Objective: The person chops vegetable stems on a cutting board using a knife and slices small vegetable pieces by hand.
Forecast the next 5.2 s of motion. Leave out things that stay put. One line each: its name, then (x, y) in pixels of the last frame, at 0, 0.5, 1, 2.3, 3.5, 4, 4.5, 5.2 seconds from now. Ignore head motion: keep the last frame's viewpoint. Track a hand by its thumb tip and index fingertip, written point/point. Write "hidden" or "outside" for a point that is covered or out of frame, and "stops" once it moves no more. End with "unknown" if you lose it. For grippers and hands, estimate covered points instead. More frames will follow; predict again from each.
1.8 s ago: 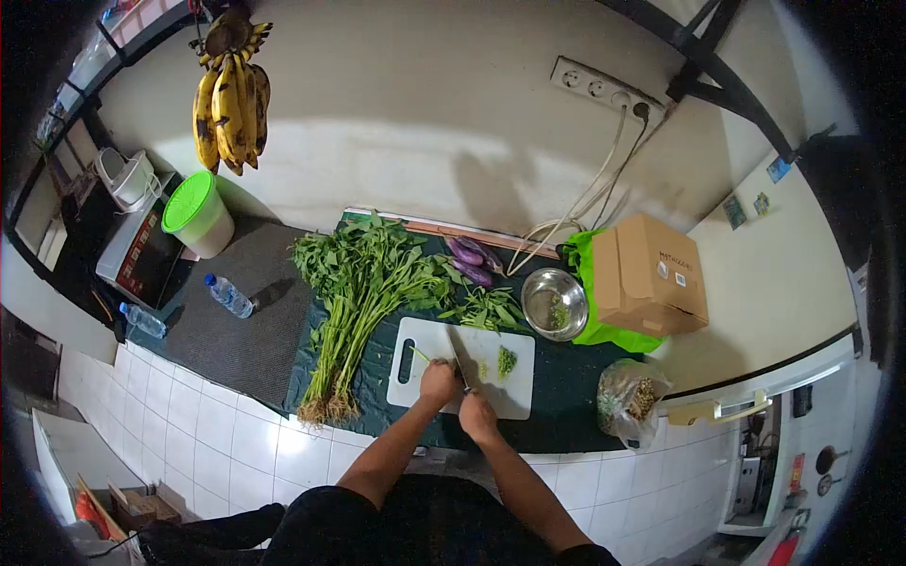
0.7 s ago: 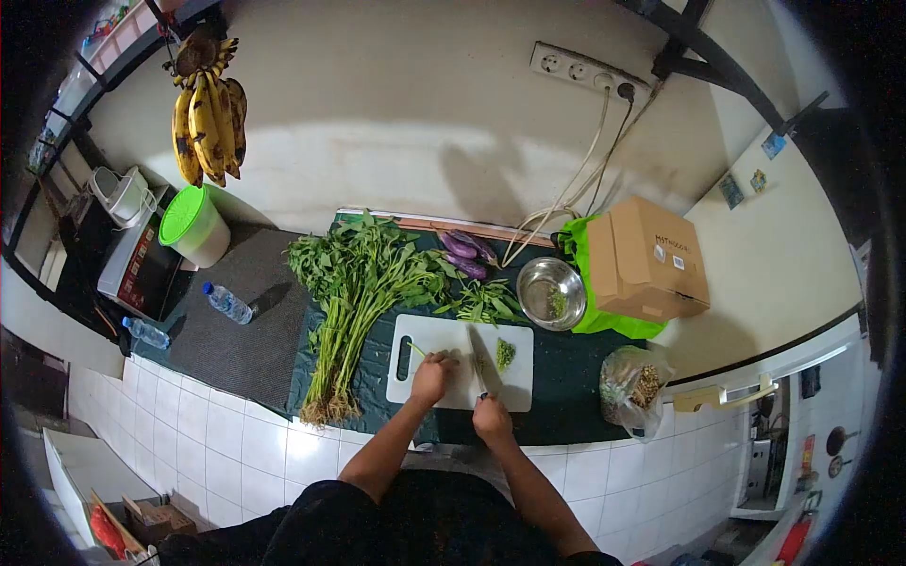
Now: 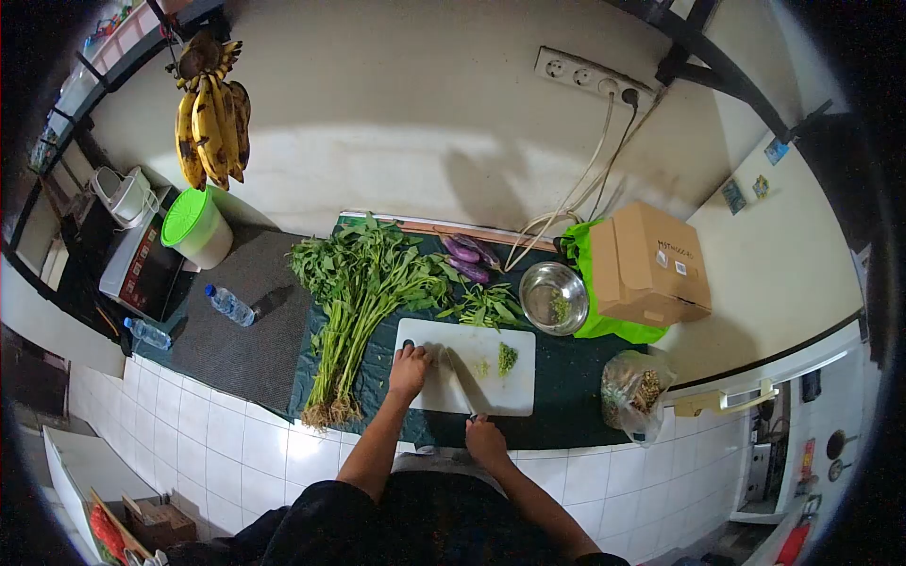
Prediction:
kitchen knife: (464, 395) (464, 396) (476, 391) (470, 386) (463, 375) stops
thin green vegetable stem: (425, 354) (436, 358) (445, 363) (454, 369) stops
left hand: (423, 364)/(428, 359) (436, 373)/(441, 362) (447, 375)/(448, 368) (450, 384)/(455, 379) stops
right hand: (467, 421)/(481, 423) (466, 422)/(480, 425) (477, 418)/(489, 421) (469, 414)/(478, 417) (464, 402)/(467, 404) stops

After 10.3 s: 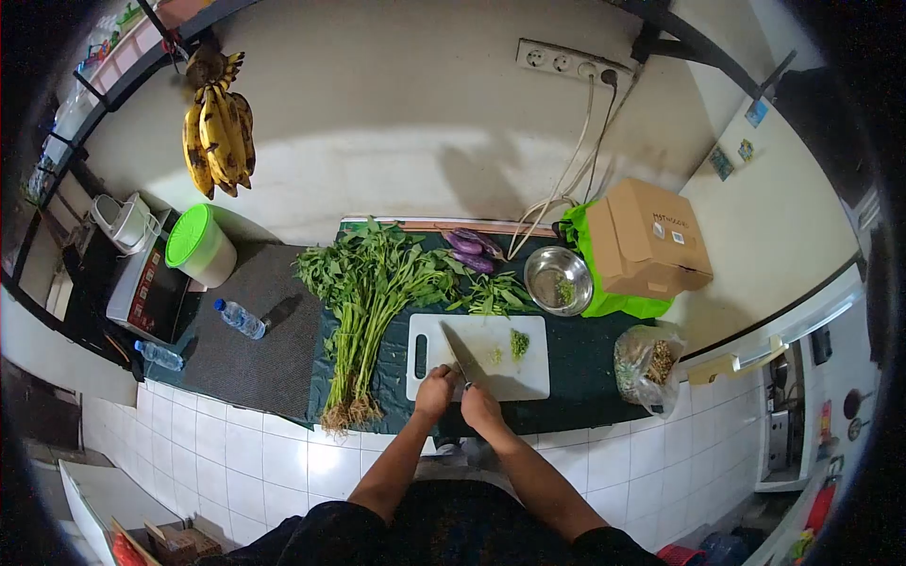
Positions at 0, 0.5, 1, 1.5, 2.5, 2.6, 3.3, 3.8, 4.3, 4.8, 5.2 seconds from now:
kitchen knife: (459, 366) (460, 371) (459, 364) (457, 364) (458, 369) (458, 367) (456, 365) (457, 371) (504, 370) (519, 363) (513, 360)
left hand: (452, 381)/(456, 374) (452, 379)/(455, 372) (451, 379)/(454, 372) (451, 378)/(453, 370) (452, 374)/(450, 369) (453, 374)/(451, 367) (452, 375)/(450, 369) (455, 374)/(450, 369) (473, 369)/(477, 361) (477, 325)/(478, 317) (490, 312)/(489, 298)
right hand: (465, 392)/(473, 394) (466, 396)/(472, 399) (463, 396)/(467, 402) (463, 399)/(469, 404) (462, 400)/(468, 402) (464, 400)/(470, 403) (466, 396)/(468, 399) (466, 401)/(470, 404) (499, 402)/(508, 405) (513, 409)/(524, 410) (511, 409)/(524, 405)

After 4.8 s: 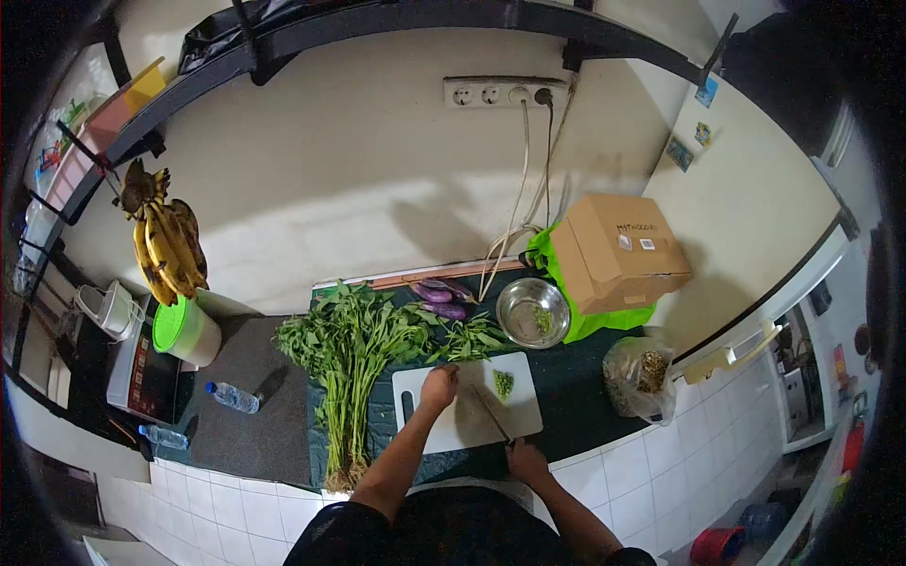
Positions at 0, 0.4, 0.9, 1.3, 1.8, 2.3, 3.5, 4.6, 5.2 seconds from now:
kitchen knife: (493, 417) (486, 418) (486, 407) (465, 406) (445, 394) stops
small leafy green sprig: hidden (461, 343) (450, 366) (434, 406) (438, 398) (436, 413) stops
left hand: (456, 375)/(457, 367) (469, 359)/(465, 344) (445, 375)/(450, 361) (433, 415)/(433, 404) (426, 410)/(435, 401) (424, 413)/(431, 414) (434, 401)/(433, 385) (436, 404)/(442, 400) (433, 403)/(438, 400)
right hand: (507, 449)/(518, 447) (504, 450)/(517, 444) (507, 445)/(519, 442) (489, 440)/(499, 429) (463, 410)/(467, 405) (450, 411)/(444, 406) (458, 414)/(452, 411) (459, 418)/(457, 413) (451, 417)/(454, 412)

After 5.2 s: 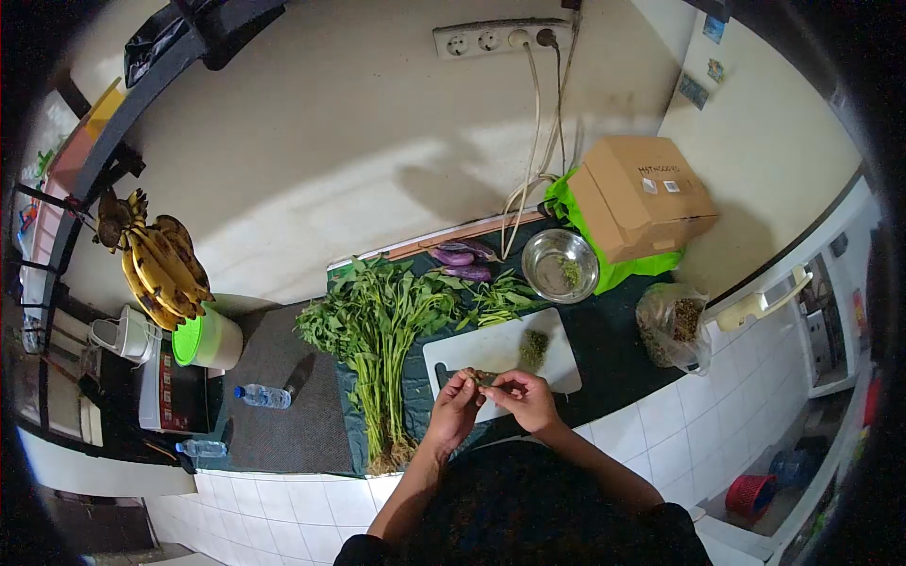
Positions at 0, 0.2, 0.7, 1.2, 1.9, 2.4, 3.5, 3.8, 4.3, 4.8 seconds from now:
small leafy green sprig: (480, 383) (482, 383) (483, 385) (486, 382) (483, 386) (493, 393) (504, 398) (507, 397) (501, 386) (499, 380)
left hand: (470, 380)/(476, 375) (471, 380)/(477, 373) (484, 387)/(482, 376) (477, 383)/(480, 383) (484, 390)/(481, 381) (488, 400)/(488, 391) (502, 411)/(503, 407) (500, 408)/(500, 400) (498, 397)/(500, 393) (495, 390)/(496, 384)
right hand: (491, 391)/(493, 386) (494, 388)/(497, 383) (498, 387)/(500, 380) (497, 389)/(495, 383) (500, 391)/(499, 385) (501, 394)/(501, 387) (509, 384)/(523, 396) (513, 380)/(517, 400) (512, 388)/(504, 386) (506, 389)/(502, 385)

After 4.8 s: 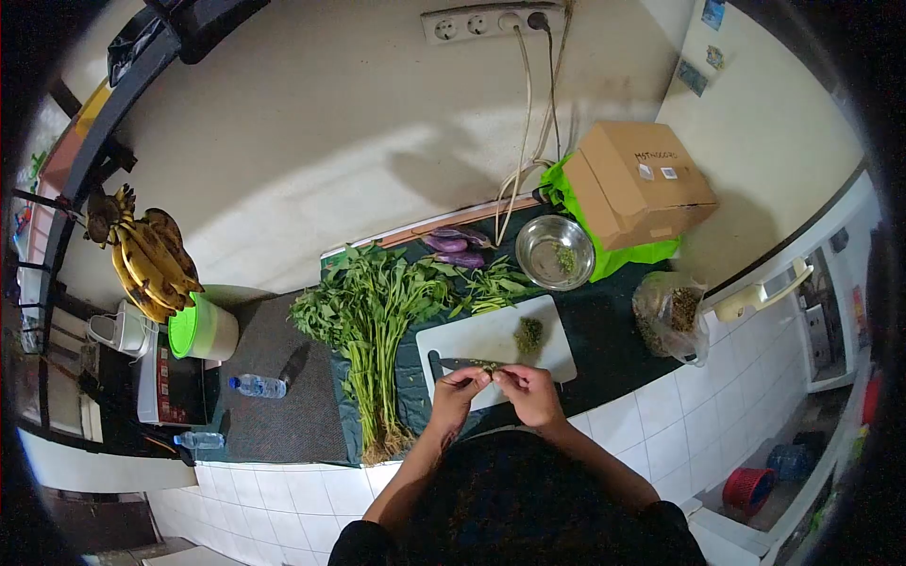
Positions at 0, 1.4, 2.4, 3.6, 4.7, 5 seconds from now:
left hand: (487, 378)/(487, 373) (481, 375)/(483, 369) (473, 373)/(480, 364) (477, 373)/(477, 357) (475, 367)/(471, 361) (485, 372)/(481, 362)

